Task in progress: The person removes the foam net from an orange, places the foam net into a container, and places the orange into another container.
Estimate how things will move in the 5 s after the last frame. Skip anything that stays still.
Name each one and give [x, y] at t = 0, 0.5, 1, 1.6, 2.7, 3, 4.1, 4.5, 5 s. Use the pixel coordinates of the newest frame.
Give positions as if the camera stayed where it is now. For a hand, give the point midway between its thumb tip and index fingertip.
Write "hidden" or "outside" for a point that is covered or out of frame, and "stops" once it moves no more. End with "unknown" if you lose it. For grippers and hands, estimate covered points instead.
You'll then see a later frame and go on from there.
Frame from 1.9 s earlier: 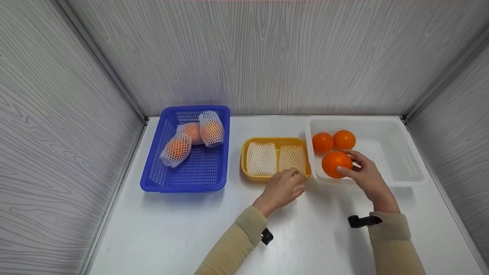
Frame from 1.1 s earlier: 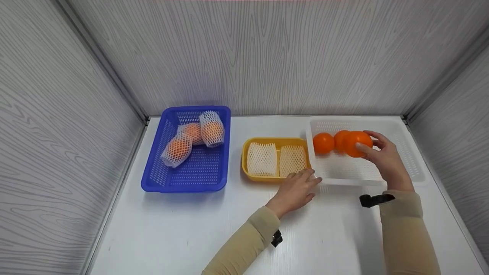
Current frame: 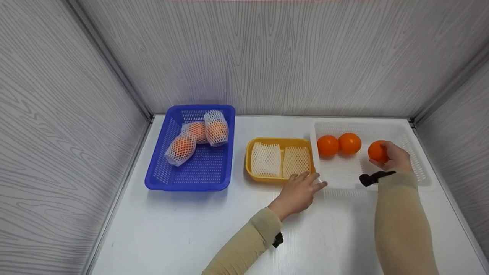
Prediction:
left hand: [317, 186] [317, 185] [316, 185] [313, 187] [254, 166] [235, 162] [196, 145] [190, 135] [187, 137]
right hand: [376, 140] [369, 146] [372, 146] [374, 139] [332, 140] [314, 149] [263, 176] [250, 182] [234, 183]

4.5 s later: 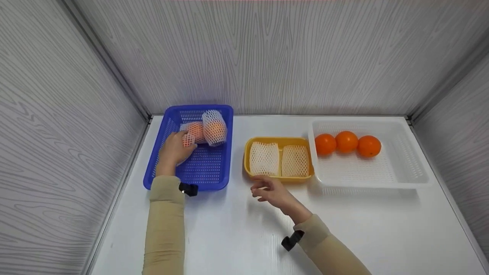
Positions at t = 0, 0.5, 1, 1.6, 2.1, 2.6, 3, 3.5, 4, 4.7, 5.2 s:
orange: [182, 146] [183, 145] [182, 148] [181, 152] [183, 157] [187, 160] [190, 160] [189, 160] [192, 148] [211, 148] [235, 160]
white foam net: [184, 144] [184, 147] [184, 150] [183, 153] [184, 157] [188, 159] [190, 160] [190, 161] [193, 151] [212, 151] [237, 161]
left hand: [188, 135] [185, 137] [183, 142] [178, 144] [174, 145] [179, 152] [185, 153] [187, 152] [189, 141] [208, 142] [233, 153]
right hand: [248, 181] [233, 182] [225, 180] [225, 176] [225, 172] [225, 172] [226, 172] [225, 173] [229, 174] [251, 166] [256, 164]

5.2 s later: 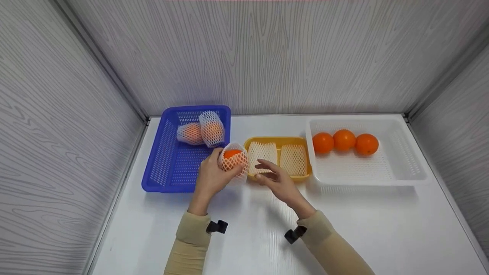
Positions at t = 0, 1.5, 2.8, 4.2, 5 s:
orange: [233, 160] [276, 198] [275, 207] stops
white foam net: [235, 162] [275, 200] [275, 205] stops
left hand: [231, 153] [268, 192] [270, 195] [270, 192] [266, 193]
right hand: [254, 165] [276, 191] [274, 193] [277, 191] [279, 192]

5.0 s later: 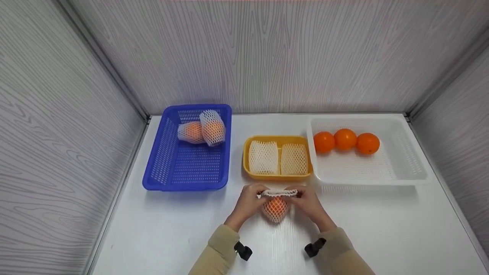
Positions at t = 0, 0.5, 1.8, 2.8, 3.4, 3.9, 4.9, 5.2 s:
white foam net: [276, 204] [276, 200] [275, 194] [274, 193] [273, 196] [271, 190] [271, 164] [279, 158]
left hand: [267, 192] [268, 189] [266, 191] [262, 186] [268, 189] [265, 180] [262, 160] [266, 150]
right hand: [279, 191] [277, 186] [278, 187] [273, 195] [274, 193] [274, 195] [276, 202] [277, 204]

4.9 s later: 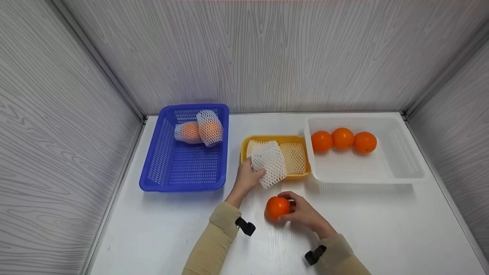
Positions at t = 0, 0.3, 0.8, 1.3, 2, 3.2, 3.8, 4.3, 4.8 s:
orange: [278, 209] [279, 209] [282, 210] [285, 210] [284, 210] [290, 202] [308, 177] [329, 149] [333, 136]
white foam net: [269, 163] [277, 158] [287, 155] [290, 155] stops
left hand: [260, 160] [264, 150] [274, 146] [277, 146] [279, 148] [283, 160] [281, 167] [297, 175] [310, 179]
right hand: [274, 202] [275, 203] [279, 205] [281, 204] [281, 204] [287, 195] [304, 170] [324, 140] [328, 127]

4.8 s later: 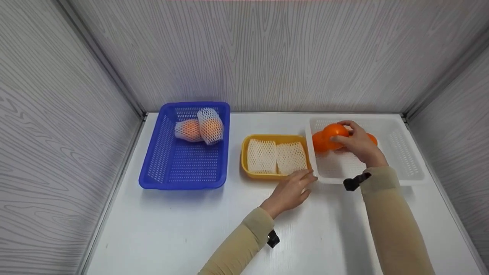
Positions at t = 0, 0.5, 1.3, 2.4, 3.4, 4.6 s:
orange: [335, 137] [339, 145] [333, 160] [338, 157] stops
left hand: [311, 180] [310, 181] [311, 183] [301, 180] [238, 156] [201, 130]
right hand: [330, 127] [331, 135] [330, 152] [324, 138] [290, 153] [239, 177]

